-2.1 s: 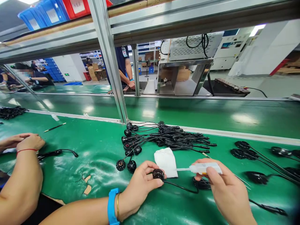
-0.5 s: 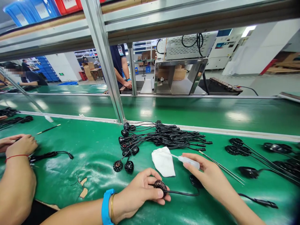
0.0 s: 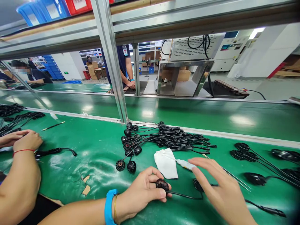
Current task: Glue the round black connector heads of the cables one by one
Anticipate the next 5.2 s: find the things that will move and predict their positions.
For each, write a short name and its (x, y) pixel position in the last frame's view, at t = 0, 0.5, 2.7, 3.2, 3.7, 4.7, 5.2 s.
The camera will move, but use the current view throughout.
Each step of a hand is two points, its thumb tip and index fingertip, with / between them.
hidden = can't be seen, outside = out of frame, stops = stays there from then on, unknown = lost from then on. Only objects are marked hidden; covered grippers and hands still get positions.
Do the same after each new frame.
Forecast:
black cable with round connector head: (162, 186) (162, 182) hidden hidden (163, 185) (162, 190) (162, 193)
long metal tweezers: (228, 172) (228, 172) (226, 165) (259, 153) (232, 169) (190, 195) (186, 196)
right hand: (192, 171)/(189, 165) (176, 189)/(171, 187) (219, 161)/(219, 163) (241, 153)/(222, 143) (207, 162)/(201, 160) (184, 198)/(178, 201) (180, 198)/(175, 203)

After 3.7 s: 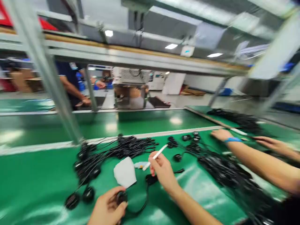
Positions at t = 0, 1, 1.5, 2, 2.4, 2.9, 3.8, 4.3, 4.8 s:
black cable with round connector head: (122, 198) (122, 205) (122, 207) (122, 205) (122, 208) (121, 209) (120, 210) (121, 209) (122, 208)
long metal tweezers: (155, 157) (132, 189) (130, 192) (132, 186) (130, 193) (130, 190) (130, 194) (128, 199) (133, 193)
left hand: (131, 208)/(128, 196) (126, 216)/(132, 202) (126, 217)/(131, 209) (124, 216)/(131, 205) (124, 222)/(130, 211) (124, 220)/(129, 213) (123, 221)/(129, 217) unknown
right hand: (148, 158)/(148, 159) (136, 197)/(131, 203) (133, 200)/(129, 207) (133, 195)/(130, 201) (130, 202)/(126, 206) (130, 199)/(127, 205) (128, 204)/(127, 207) (119, 210)/(124, 206) (121, 217)/(120, 213)

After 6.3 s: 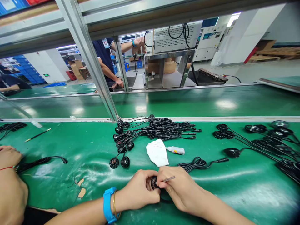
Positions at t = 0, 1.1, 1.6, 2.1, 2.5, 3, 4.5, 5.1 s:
black cable with round connector head: (155, 183) (157, 182) (152, 173) (149, 171) (150, 169) (151, 169) (155, 176) (152, 181)
long metal tweezers: (165, 180) (175, 179) (195, 180) (156, 187) (154, 183) (156, 188) (194, 143) (194, 143)
left hand: (159, 193)/(162, 191) (158, 195)/(163, 176) (155, 184)/(156, 166) (151, 181)/(153, 164) (153, 175)/(154, 162) (154, 178)/(155, 163) (157, 181)/(158, 175) (155, 184)/(158, 170)
right hand: (164, 183)/(161, 187) (168, 182)/(164, 182) (180, 176)/(175, 174) (162, 199)/(156, 193) (162, 197)/(153, 190) (162, 207)/(156, 200) (164, 183)/(166, 187) (174, 167)/(172, 167)

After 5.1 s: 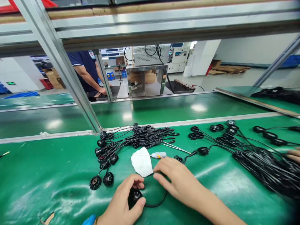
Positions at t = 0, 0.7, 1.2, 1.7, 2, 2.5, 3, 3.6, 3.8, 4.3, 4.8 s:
black cable with round connector head: (136, 196) (153, 203) (207, 119) hidden hidden hidden hidden hidden hidden hidden hidden
left hand: (139, 199)/(142, 182) (141, 189)/(143, 181) (142, 192)/(143, 182) (128, 179)/(126, 190) (92, 154)/(95, 155) (97, 164)/(101, 160) (94, 157)/(95, 154) (93, 150)/(94, 145) (99, 141)/(101, 136) (110, 136)/(110, 134) (109, 134)/(110, 131)
right hand: (156, 176)/(155, 176) (218, 188)/(208, 173) (261, 127)/(261, 129) unknown

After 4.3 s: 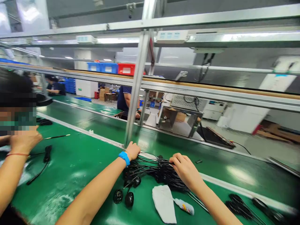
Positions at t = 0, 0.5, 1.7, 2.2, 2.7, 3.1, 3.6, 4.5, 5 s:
black cable with round connector head: hidden hidden (162, 212) (160, 200) (162, 204) (162, 206) (162, 206) (162, 213) (162, 214)
left hand: (137, 156)/(137, 154) (136, 154)/(137, 151) (163, 219)/(163, 202) (158, 194)/(163, 192) (160, 197)/(165, 196) (160, 197)/(166, 202) (160, 197)/(165, 199) (161, 197)/(167, 216) (162, 198)/(166, 222)
right hand: (173, 162)/(170, 162) (172, 166)/(170, 165) outside unknown

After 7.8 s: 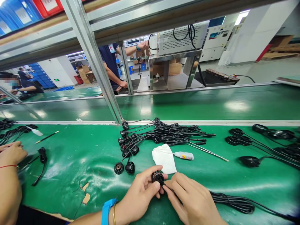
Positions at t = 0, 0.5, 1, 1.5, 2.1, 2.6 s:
right hand: (170, 186)/(168, 189) (170, 186)/(164, 185) (170, 184)/(165, 186) (170, 183)/(170, 184) (171, 184)/(167, 186) (170, 184)/(170, 188)

